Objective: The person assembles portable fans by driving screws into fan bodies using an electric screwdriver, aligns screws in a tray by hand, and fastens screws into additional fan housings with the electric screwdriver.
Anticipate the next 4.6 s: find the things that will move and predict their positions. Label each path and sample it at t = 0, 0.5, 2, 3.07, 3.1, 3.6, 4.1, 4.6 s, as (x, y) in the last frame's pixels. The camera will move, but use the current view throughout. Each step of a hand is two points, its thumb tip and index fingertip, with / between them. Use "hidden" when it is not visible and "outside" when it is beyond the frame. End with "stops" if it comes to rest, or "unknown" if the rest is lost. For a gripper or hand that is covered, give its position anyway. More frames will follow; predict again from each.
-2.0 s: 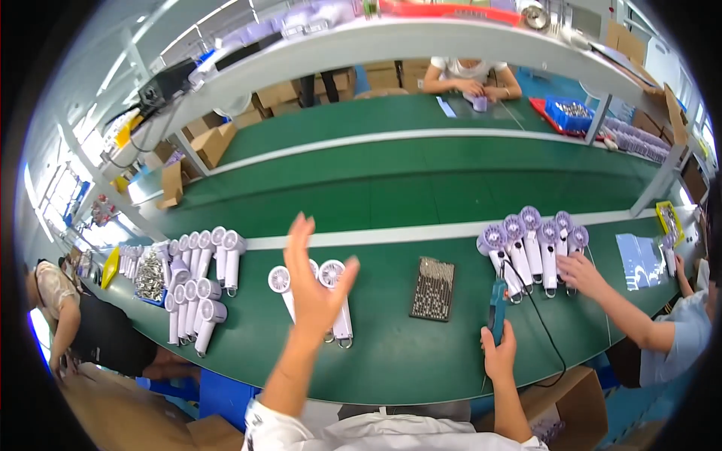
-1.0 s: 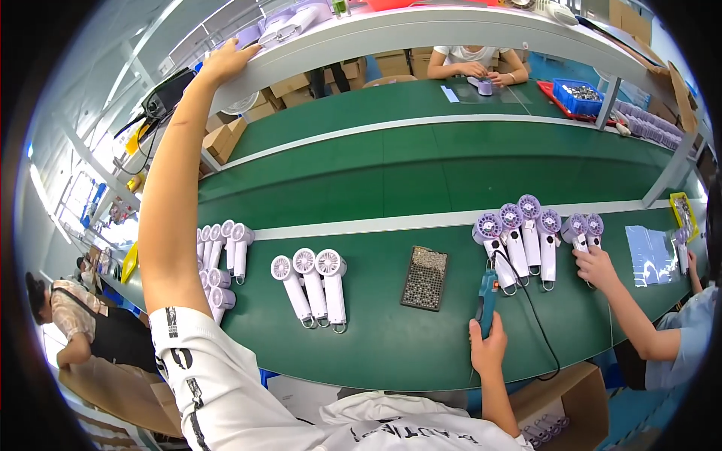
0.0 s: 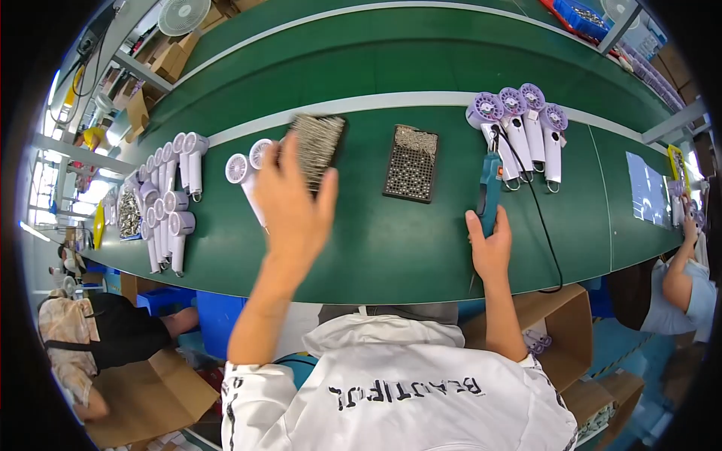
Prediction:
teal electric screwdriver: (489, 197) (475, 151) (462, 164) (465, 158) stops
black screw tray: (314, 152) (362, 164) (364, 190) (378, 169) (379, 171) (382, 171) (384, 188) (370, 213)
left hand: (325, 170)/(292, 134) (379, 191)/(345, 153) (383, 211)/(335, 180) (393, 199)/(350, 160) (393, 200)/(350, 161) (388, 203)/(354, 157) (381, 222)/(368, 169) (345, 227)/(378, 187)
right hand: (471, 212)/(482, 205) (456, 169)/(467, 162) (449, 185)/(460, 177) (452, 175)/(458, 170) stops

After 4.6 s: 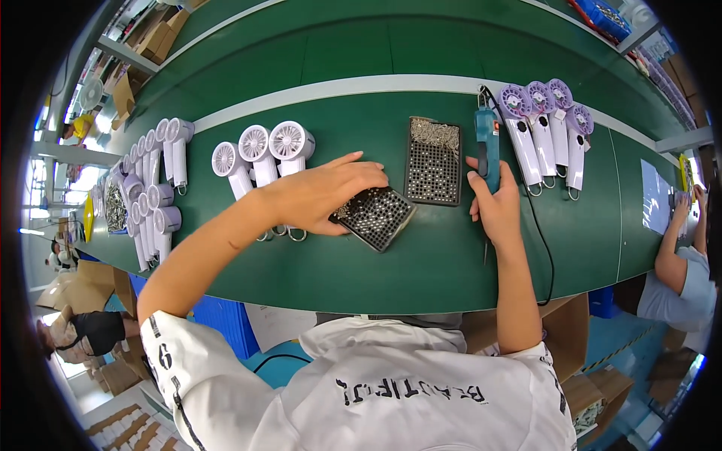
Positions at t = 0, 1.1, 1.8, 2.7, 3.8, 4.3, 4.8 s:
teal electric screwdriver: (489, 152) (494, 163) (466, 202) (433, 210) (430, 204) (487, 213) (529, 219)
black screw tray: (375, 214) (397, 173) (400, 167) stops
lilac handheld fan: (292, 163) (292, 163) (292, 163) (292, 163) (292, 163) (292, 163) (354, 181)
left hand: (345, 227)/(385, 184) (406, 184)/(367, 132) (348, 236)/(340, 222) (348, 247)/(342, 232) (364, 267)/(365, 260) (339, 231)/(305, 167) (387, 250)/(357, 185)
right hand: (471, 172)/(476, 166) (476, 188)/(489, 174) (512, 230)/(455, 173) (500, 259)/(408, 181) (488, 223)/(418, 182) (517, 267)/(450, 174) (557, 266)/(498, 192)

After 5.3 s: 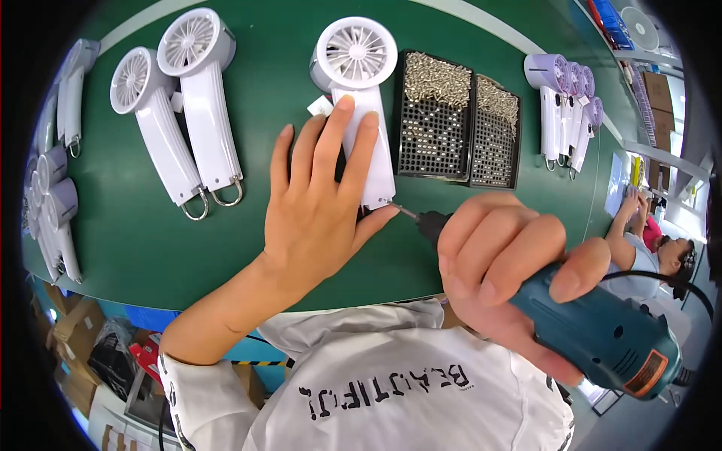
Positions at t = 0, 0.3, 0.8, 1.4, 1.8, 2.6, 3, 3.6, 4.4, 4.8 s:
teal electric screwdriver: (558, 307) (552, 294) (519, 315) (592, 226) (608, 207) (605, 169) (603, 208) (600, 238) (602, 246) (597, 272)
lilac handheld fan: (363, 115) (365, 111) (376, 107) (361, 65) (357, 59) stops
lilac handheld fan: (204, 99) (204, 99) (204, 99) (204, 99) (217, 96) (294, 107) stops
lilac handheld fan: (156, 124) (156, 124) (156, 124) (156, 124) (159, 113) (226, 127) stops
left hand: (383, 207)/(371, 120) (383, 209)/(374, 119) (393, 210)/(385, 122) (382, 169)/(371, 77) (245, 169)/(230, 107) (334, 198)/(326, 146) (363, 214)/(364, 202) (350, 224)/(358, 216) (350, 230)/(359, 223) (351, 239)/(365, 219)
right hand: (560, 397)/(579, 289) (550, 391)/(559, 269) (515, 398)/(527, 284) (614, 321)/(615, 190) (619, 292)/(616, 173) (644, 273)/(625, 126) (665, 296)/(625, 172) (653, 332)/(626, 199) (651, 334)/(631, 212) (630, 363)/(586, 270)

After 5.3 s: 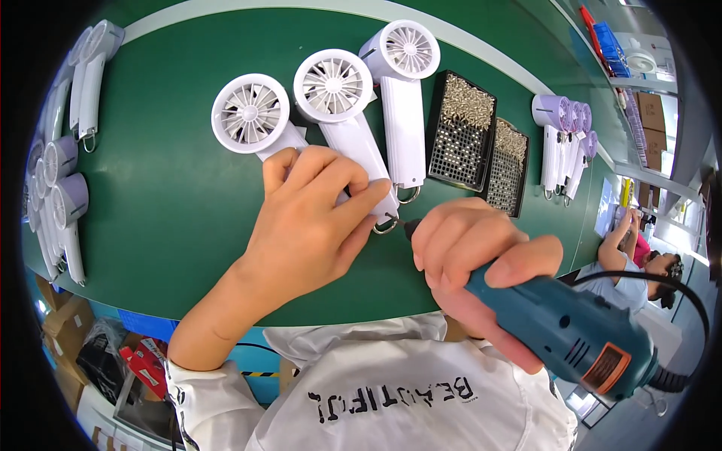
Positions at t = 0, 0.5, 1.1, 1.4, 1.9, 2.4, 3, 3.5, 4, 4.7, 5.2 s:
teal electric screwdriver: (536, 310) (510, 316) (584, 227) (575, 215) (577, 216) (576, 213) (574, 210) (587, 246) (519, 327) (550, 310) (530, 304)
lilac handheld fan: (351, 135) (346, 138) (340, 140) (335, 140) (336, 136) (332, 132) (331, 130) (337, 128) stops
lilac handheld fan: (282, 149) (279, 157) (284, 181) (281, 186) (278, 183) (278, 180) (277, 178) (285, 179) (293, 171) stops
left hand: (353, 224)/(380, 190) (350, 236)/(378, 195) (354, 222)/(382, 180) (345, 217)/(369, 184) (345, 210)/(368, 178) (345, 201)/(363, 174) (343, 197)/(364, 166) (326, 202)/(352, 172) (345, 202)/(365, 167) (365, 255)/(373, 231) (358, 255)/(364, 242)
right hand: (519, 380)/(501, 275) (507, 382)/(488, 285) (607, 302)/(594, 194) (596, 289)/(574, 185) (594, 287)/(573, 181) (597, 282)/(575, 180) (590, 283)/(570, 178) (604, 319)/(596, 217) (532, 407)/(530, 325) (571, 388)/(578, 307) (562, 378)/(538, 289)

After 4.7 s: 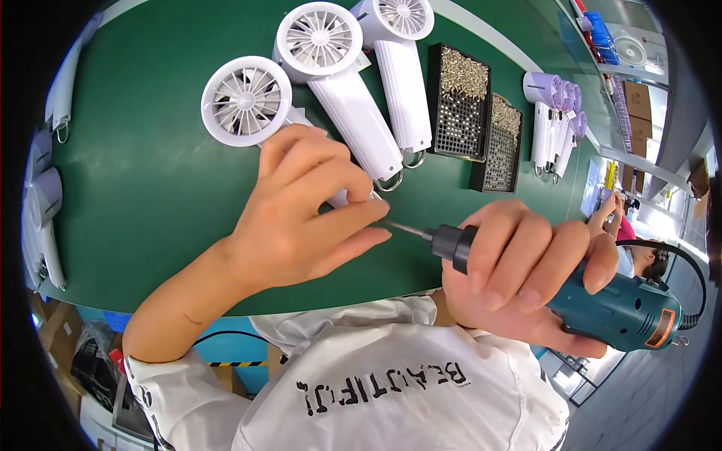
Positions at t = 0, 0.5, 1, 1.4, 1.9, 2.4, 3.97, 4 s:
teal electric screwdriver: (570, 288) (552, 280) (534, 295) (526, 287) (525, 271) (331, 88) (391, 117) (395, 117)
lilac handheld fan: (400, 70) (400, 70) (400, 70) (400, 70) (400, 70) (400, 70) (343, 123) (348, 123)
lilac handheld fan: (342, 92) (342, 92) (342, 92) (342, 92) (342, 92) (342, 92) (255, 110) (260, 110)
lilac handheld fan: (290, 138) (286, 141) (292, 135) (289, 134) (291, 140) (283, 132) (191, 126) (195, 126)
left hand: (361, 232)/(372, 205) (353, 232)/(362, 218) (341, 217)/(382, 183) (343, 214)/(388, 171) (338, 215)/(370, 176) (307, 144)/(220, 122) (266, 151)/(228, 121) (268, 151)/(231, 120)
right hand: (589, 367)/(602, 283) (581, 357)/(567, 264) (538, 379)/(537, 270) (525, 370)/(510, 271) (515, 343)/(483, 236) (335, 140)/(364, 79) (368, 141)/(341, 125) (364, 138)/(340, 129)

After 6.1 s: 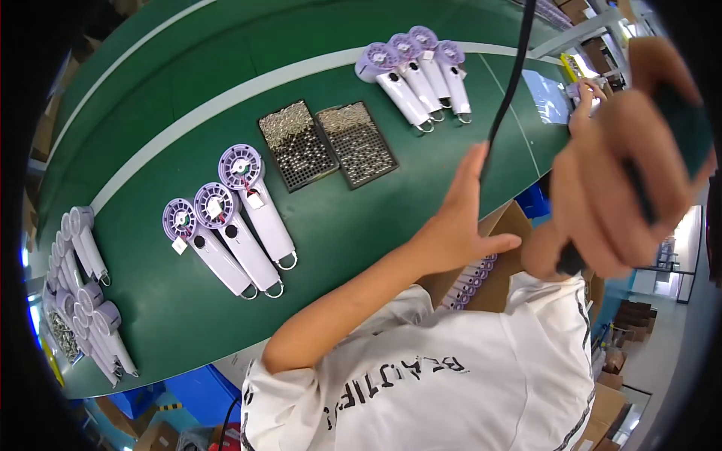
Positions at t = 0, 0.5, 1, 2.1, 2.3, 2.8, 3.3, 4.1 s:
teal electric screwdriver: (649, 169) hidden hidden (493, 175) (486, 152) (570, 115) (464, 74) (374, 121)
lilac handheld fan: (257, 203) (257, 203) (257, 203) (257, 203) (257, 203) (257, 203) (257, 203) (276, 215)
lilac handheld fan: (236, 236) (236, 236) (236, 236) (236, 236) (236, 236) (236, 236) (240, 242) (245, 251)
left hand: (510, 241)/(485, 157) (351, 330)/(353, 327) unknown

